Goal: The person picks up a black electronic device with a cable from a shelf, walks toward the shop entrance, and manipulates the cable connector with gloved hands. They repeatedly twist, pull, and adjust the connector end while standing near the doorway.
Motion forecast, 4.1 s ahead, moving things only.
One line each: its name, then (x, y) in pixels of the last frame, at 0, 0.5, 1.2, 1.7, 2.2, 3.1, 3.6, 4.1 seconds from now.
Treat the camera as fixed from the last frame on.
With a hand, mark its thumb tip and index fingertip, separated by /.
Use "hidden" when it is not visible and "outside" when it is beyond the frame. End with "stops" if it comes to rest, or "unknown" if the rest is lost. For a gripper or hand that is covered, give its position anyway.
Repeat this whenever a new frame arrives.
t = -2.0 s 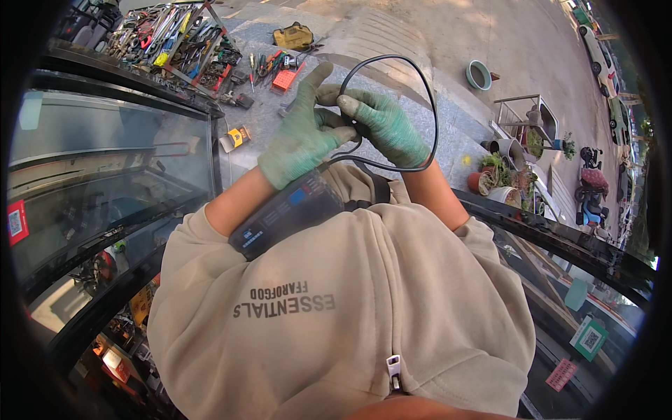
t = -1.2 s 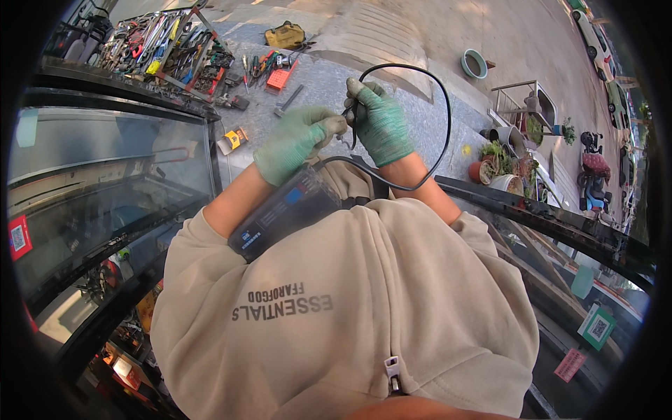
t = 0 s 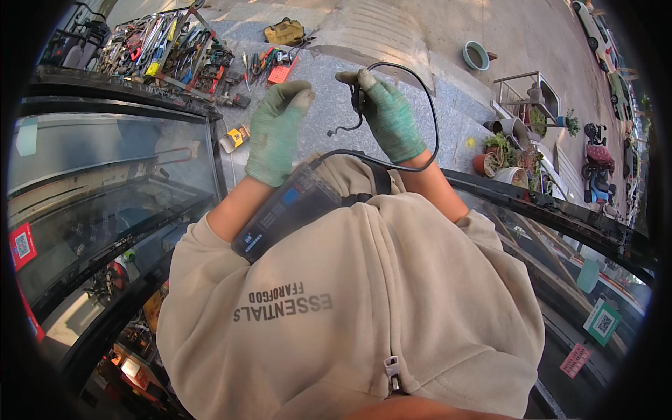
black battery charger with cable: (287, 212) (291, 211) (290, 211) (290, 210) (290, 213) (291, 220) (288, 221) (282, 230)
left hand: (308, 99)/(305, 87) (350, 107)/(351, 97) (330, 103)/(334, 95) (338, 109)/(342, 114) (332, 102)/(345, 121) (338, 114)/(343, 108) (337, 141)/(342, 136) (336, 146)/(346, 153)
right hand: (363, 74)/(339, 80) (344, 83)/(332, 82) (364, 141)/(367, 138) (406, 120)/(372, 103) (359, 109)/(345, 95) (381, 112)/(370, 109) (417, 70)/(399, 55) (352, 132)/(340, 115)

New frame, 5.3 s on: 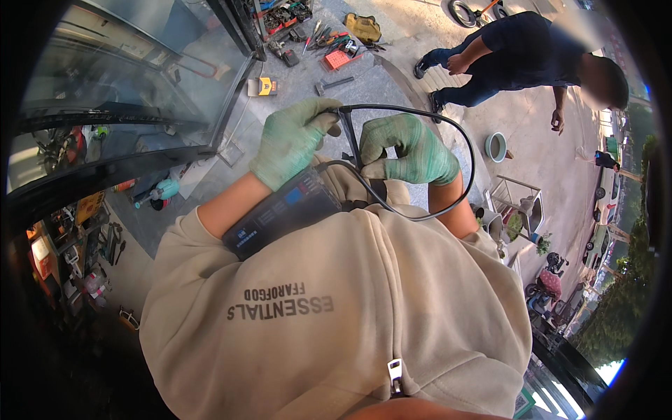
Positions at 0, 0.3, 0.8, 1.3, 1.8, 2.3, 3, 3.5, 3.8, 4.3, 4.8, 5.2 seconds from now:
black battery charger with cable: (284, 212) (262, 196) (272, 167) (319, 132) (348, 104) (331, 64) (303, 54) (293, 55) (292, 45) (295, 36) (301, 51) (305, 57)
left hand: (331, 119)/(337, 110) (321, 112)/(327, 99) (328, 90)/(330, 88) (372, 78)/(380, 82) (419, 63)/(417, 67) (410, 46)/(417, 34) (394, 15)/(394, 37) (376, 11)/(380, 21) (380, 13)/(386, 18) (382, 15)/(382, 39) (398, 20)/(389, 45) (399, 33)/(399, 46)
right hand: (368, 177)/(376, 166) (365, 131)/(349, 106) (350, 136)/(331, 122) (397, 92)/(384, 67) (419, 76)/(412, 62) (404, 44)/(401, 37) (407, 26)/(400, 26) (396, 30)/(394, 31) (407, 11)/(396, 8) outside (401, 45)/(402, 26) (413, 50)/(408, 36)

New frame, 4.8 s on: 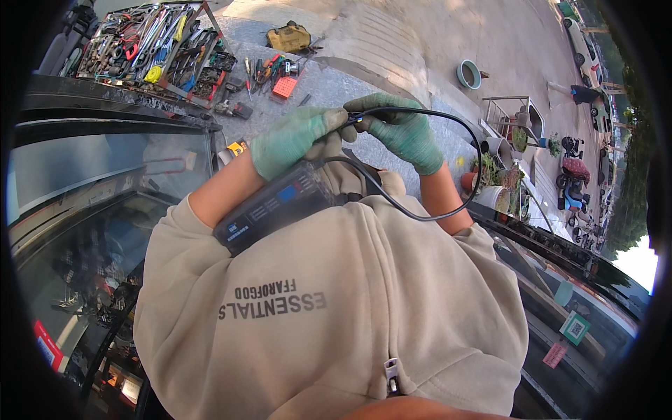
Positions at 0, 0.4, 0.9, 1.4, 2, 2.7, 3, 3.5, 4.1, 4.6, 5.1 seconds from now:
black battery charger with cable: (275, 208) (281, 207) (284, 209) (288, 212) (283, 210) (285, 204) (287, 197) (292, 197) stops
left hand: (347, 114)/(350, 140) (356, 129)/(359, 131) (360, 131)/(365, 135) (350, 123)/(354, 120) (350, 114)/(356, 114) (350, 122)/(356, 115) (356, 120)/(360, 113) (361, 104)/(363, 101) (356, 100)/(361, 96) (354, 94)/(361, 88) (347, 93)/(354, 90)
right hand: (360, 125)/(349, 97) (373, 113)/(360, 100) (380, 112)/(373, 106) (391, 165)/(386, 160) (377, 96)/(374, 90) (387, 78)/(384, 86) (410, 74)/(404, 77) (383, 112)/(397, 100) (403, 103)/(405, 94) (398, 108)/(395, 92) (362, 96)/(364, 91)

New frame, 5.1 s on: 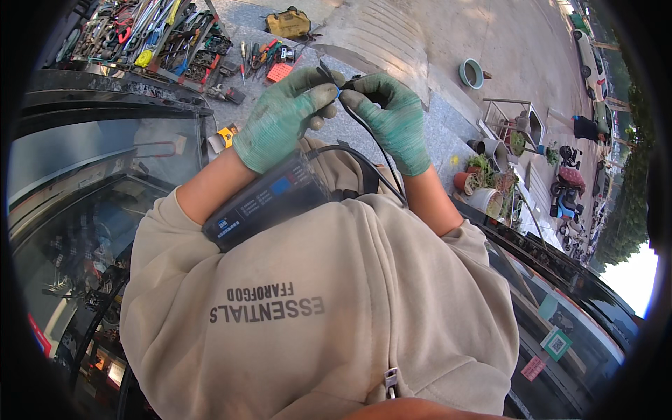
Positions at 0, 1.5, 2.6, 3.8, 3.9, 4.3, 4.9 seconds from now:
black battery charger with cable: (267, 203) (270, 202) (272, 201) (270, 196) (274, 197) (280, 192) (281, 195)
left hand: (330, 90)/(340, 86) (345, 104)/(343, 90) (350, 106)/(351, 111) (345, 123)/(344, 132) (345, 123)/(343, 131) (356, 134)/(351, 138) (354, 138)/(349, 139)
right hand: (348, 94)/(352, 88) (387, 83)/(377, 74) (369, 87)/(364, 94) (367, 129)/(369, 116) (364, 135)/(366, 122) (371, 141)/(379, 134) (371, 140)/(369, 138)

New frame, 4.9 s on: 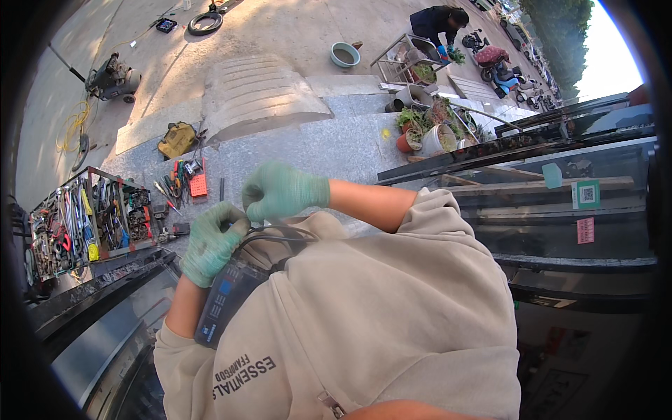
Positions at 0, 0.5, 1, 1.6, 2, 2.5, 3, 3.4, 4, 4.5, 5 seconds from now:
left hand: (244, 223)/(244, 225) (248, 220)/(248, 224) (248, 221)/(247, 224) (246, 213)/(249, 213) (240, 210)/(246, 211) (242, 213)/(251, 216) (237, 217)/(233, 208) (221, 206)/(228, 199) (225, 214)/(230, 200) (225, 219)/(223, 207) (223, 220)/(228, 214)
right hand: (257, 214)/(257, 211) (261, 221)/(265, 210) (258, 214)/(259, 210) (253, 197)/(255, 203) (254, 193)/(252, 192) (245, 195)/(249, 196) (246, 189)/(245, 189) (247, 196)/(241, 188) (239, 183)/(245, 194) (240, 180)/(237, 185) (250, 197)/(241, 191)

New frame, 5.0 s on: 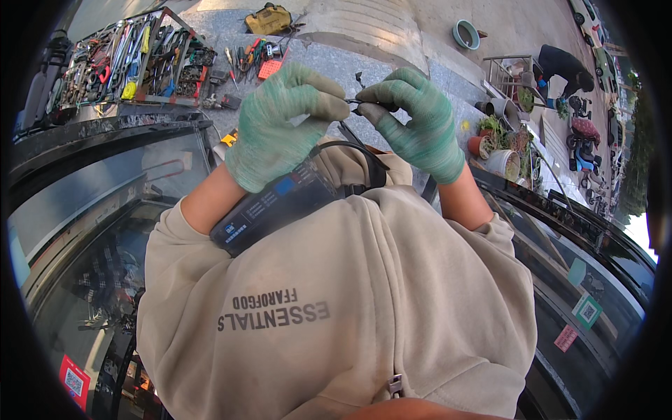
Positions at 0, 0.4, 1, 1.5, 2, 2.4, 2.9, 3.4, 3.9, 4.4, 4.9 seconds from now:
black battery charger with cable: (274, 205) (274, 208) (271, 209) (270, 211) (270, 209) (271, 206) (273, 204) (275, 197) (280, 193) (328, 167) (405, 133)
left hand: (326, 113)/(344, 111) (321, 121)/(337, 114) (330, 115)/(336, 100) (335, 134)/(340, 119) (332, 128)/(335, 114) (335, 127)/(335, 113) (337, 130)/(339, 117) (341, 123)/(344, 110) (354, 129)/(356, 115) (397, 129)/(402, 120) (461, 117)/(464, 113)
right hand: (368, 108)/(365, 96) (362, 106)/(357, 108) (371, 119)/(365, 109) (365, 123)/(361, 116) (352, 124)/(348, 116) (362, 124)/(360, 117) (361, 120)/(358, 122) (369, 117)/(367, 109) (375, 111)/(366, 120) (418, 134)/(416, 124) (467, 116)/(454, 117)

